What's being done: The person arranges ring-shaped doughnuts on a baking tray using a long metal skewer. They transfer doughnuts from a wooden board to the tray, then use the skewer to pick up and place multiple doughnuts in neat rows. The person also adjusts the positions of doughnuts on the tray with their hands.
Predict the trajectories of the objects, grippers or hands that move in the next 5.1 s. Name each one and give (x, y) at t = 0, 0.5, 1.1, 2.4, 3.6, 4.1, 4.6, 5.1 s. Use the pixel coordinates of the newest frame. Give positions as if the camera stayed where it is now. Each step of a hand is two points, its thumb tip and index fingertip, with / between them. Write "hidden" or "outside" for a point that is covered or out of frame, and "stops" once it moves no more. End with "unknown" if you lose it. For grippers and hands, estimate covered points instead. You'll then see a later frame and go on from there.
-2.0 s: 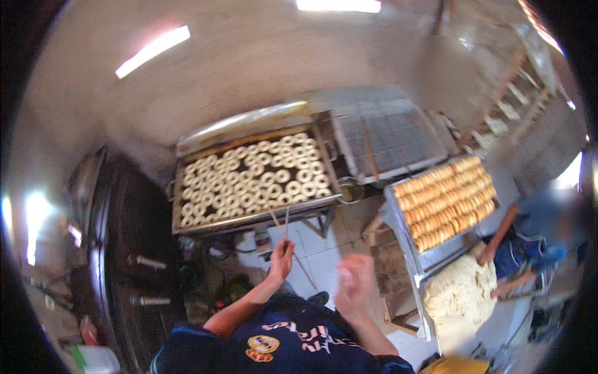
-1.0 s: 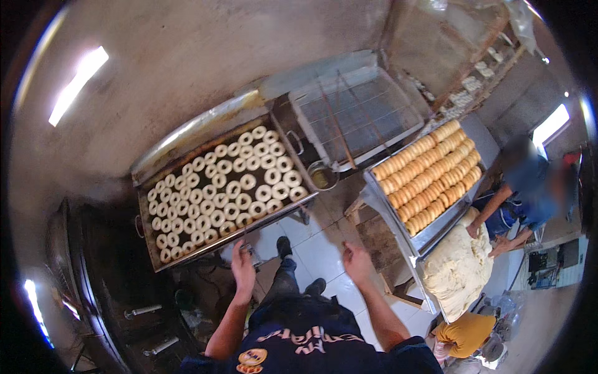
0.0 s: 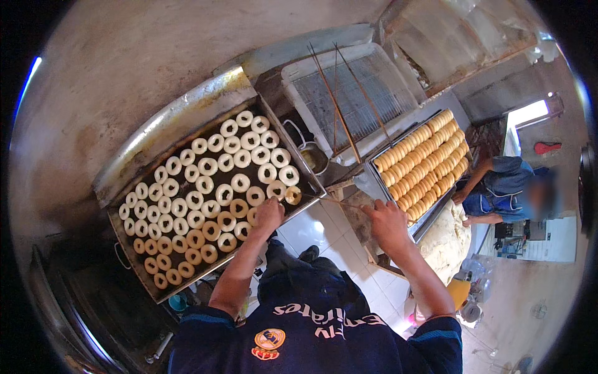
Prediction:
short thin stick: (279, 196) (278, 176) (262, 141) (248, 164) (231, 131) (222, 156) (235, 178) (210, 175)
medium thin wooden stick: (342, 203) (337, 205) (328, 177) (312, 177) (281, 138) (290, 164) (293, 180) (280, 170)
left hand: (280, 205)/(276, 204) (275, 184)/(274, 182) (263, 149)/(259, 148) (248, 173)/(245, 169) (233, 141)/(228, 135) (228, 167)/(222, 161) (239, 187)/(233, 182) (220, 183)/(213, 179)
right hand: (376, 219)/(365, 210) (364, 224)/(354, 216) (347, 203)/(339, 190) (345, 199)/(336, 187) (313, 157)/(304, 146) (318, 178)/(308, 165) (337, 196)/(324, 186) (316, 179)/(304, 171)

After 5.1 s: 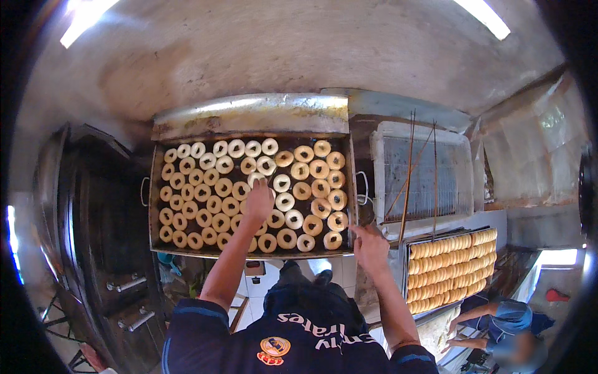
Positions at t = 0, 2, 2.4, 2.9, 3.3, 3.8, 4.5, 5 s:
short thin stick: (264, 178) (251, 213) (256, 163) (240, 155) (243, 181) (253, 211) (268, 245) (245, 181)
medium thin wooden stick: (330, 211) (340, 224) (318, 184) (289, 174) (299, 200) (314, 231) (334, 254) (294, 196)
left hand: (269, 189)/(265, 182) (261, 227)/(257, 218) (258, 171)/(254, 165) (241, 166)/(237, 161) (244, 197)/(239, 188) (257, 224)/(253, 215) (262, 254)/(260, 251) (240, 186)/(237, 182)
right hand: (357, 236)/(350, 224) (370, 255)/(364, 241) (342, 213)/(336, 198) (315, 197)/(308, 184) (331, 229)/(324, 215) (348, 250)/(339, 239) (370, 265)/(361, 256) (327, 220)/(320, 208)

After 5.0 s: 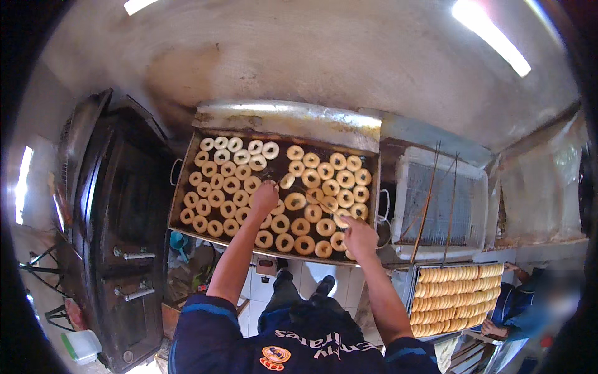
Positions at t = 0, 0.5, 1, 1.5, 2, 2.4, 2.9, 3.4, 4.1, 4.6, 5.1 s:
short thin stick: (277, 182) (248, 150) (252, 175) (265, 207) (266, 232) (232, 217) (231, 157) (239, 179) (254, 208) (250, 230) (248, 183)
medium thin wooden stick: (322, 203) (293, 174) (296, 197) (317, 238) (331, 261) (314, 243) (272, 165) (275, 192) (302, 229) (314, 258) (296, 205)
left hand: (272, 186)/(269, 181) (247, 157)/(245, 154) (250, 188)/(247, 181) (264, 220)/(261, 212) (267, 243)/(266, 236) (237, 228)/(234, 222) (230, 166)/(225, 162) (238, 190)/(234, 183) (253, 222)/(251, 216) (250, 243)/(248, 238) (248, 193)/(245, 188)
right hand: (349, 231)/(345, 218) (315, 199)/(310, 186) (323, 226)/(319, 213) (344, 262)/(339, 250) (359, 281)/(353, 269) (348, 265)/(340, 252) (296, 187)/(289, 176) (306, 216)/(299, 205) (332, 256)/(326, 244) (344, 276)/(337, 265) (325, 232)/(319, 221)

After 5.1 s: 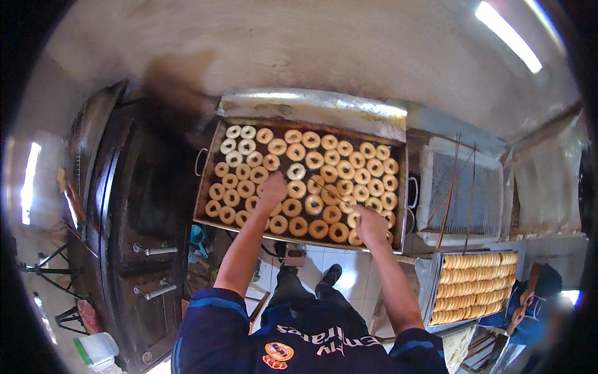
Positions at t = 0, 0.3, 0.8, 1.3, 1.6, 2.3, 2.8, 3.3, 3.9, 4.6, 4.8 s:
short thin stick: (281, 173) (244, 150) (246, 152) (251, 176) (253, 191) (267, 220) (218, 161) (221, 155) (228, 173) (249, 206) (252, 209)
medium thin wooden stick: (334, 194) (300, 165) (283, 162) (304, 194) (311, 207) (324, 241) (272, 159) (268, 164) (278, 176) (302, 218) (304, 220)
left hand: (281, 183)/(278, 177) (248, 158)/(246, 154) (244, 162)/(240, 156) (251, 188)/(247, 179) (258, 203)/(254, 194) (266, 230)/(264, 226) (219, 168)/(217, 164) (224, 167)/(221, 160) (233, 185)/(229, 179) (252, 218)/(248, 209) (251, 226)/(250, 219)
right hand: (362, 220)/(356, 209) (329, 193)/(321, 180) (309, 181)/(302, 170) (331, 214)/(324, 203) (338, 228)/(330, 217) (358, 260)/(351, 250) (300, 180)/(293, 167) (291, 177)/(285, 166) (309, 195)/(301, 186) (338, 238)/(330, 228) (341, 245)/(334, 234)

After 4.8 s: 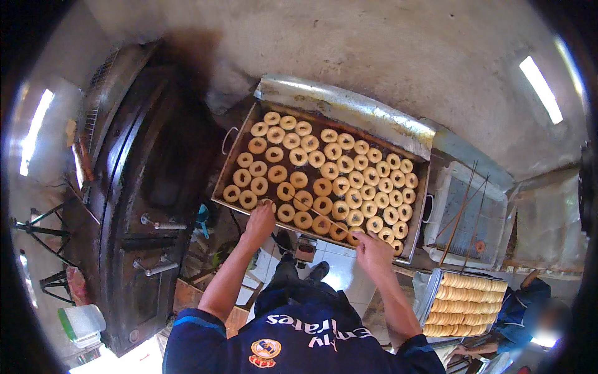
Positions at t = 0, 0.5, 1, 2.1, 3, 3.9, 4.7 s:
short thin stick: (269, 199) (233, 196) (244, 191) (227, 167) (229, 299) (221, 360) (284, 289)
medium thin wooden stick: (325, 217) (317, 211) (303, 208) (271, 179) (284, 224) (228, 321) hidden
left hand: (266, 216)/(265, 209) (244, 212)/(239, 199) (243, 204)/(240, 197) (226, 174)/(224, 170) (213, 297)/(214, 294) (227, 371)/(227, 367) (278, 299)/(280, 298)
right hand: (359, 245)/(353, 234) (351, 240)/(344, 228) (334, 225)/(325, 213) (303, 200)/(297, 190) (307, 243)/(303, 236) (230, 329)/(231, 326) (461, 264)/(465, 263)

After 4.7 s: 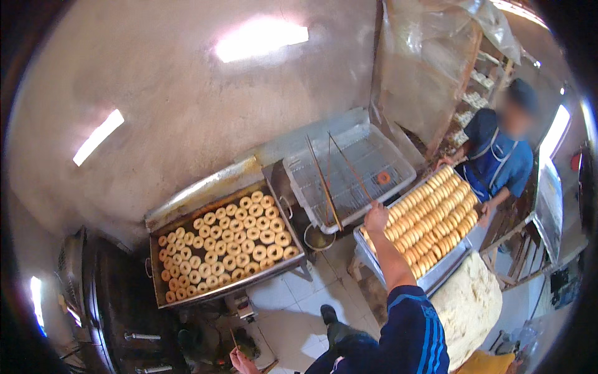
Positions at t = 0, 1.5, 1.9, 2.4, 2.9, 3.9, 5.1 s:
short thin stick: (234, 340) (274, 250) (272, 248) (261, 234) (264, 223) (245, 226) (231, 209)
long brown skewer: (353, 170) (295, 245) (300, 247) (303, 267) (295, 261) (290, 256) (286, 236)
bunch of golden ring doughnuts: hidden (287, 252) (287, 253) (291, 252) (290, 236) (283, 249) (274, 223)
left hand: (235, 350)/(236, 349) (268, 251)/(266, 253) (263, 250)/(262, 250) (258, 237)/(256, 239) (258, 224)/(257, 224) (240, 226)/(238, 228) (222, 211)/(222, 212)
right hand: (369, 211)/(372, 206) (361, 269)/(349, 258) (356, 263)/(346, 257) (348, 305)/(343, 293) (330, 308)/(325, 296) (330, 288)/(324, 278) (321, 266)/(318, 258)

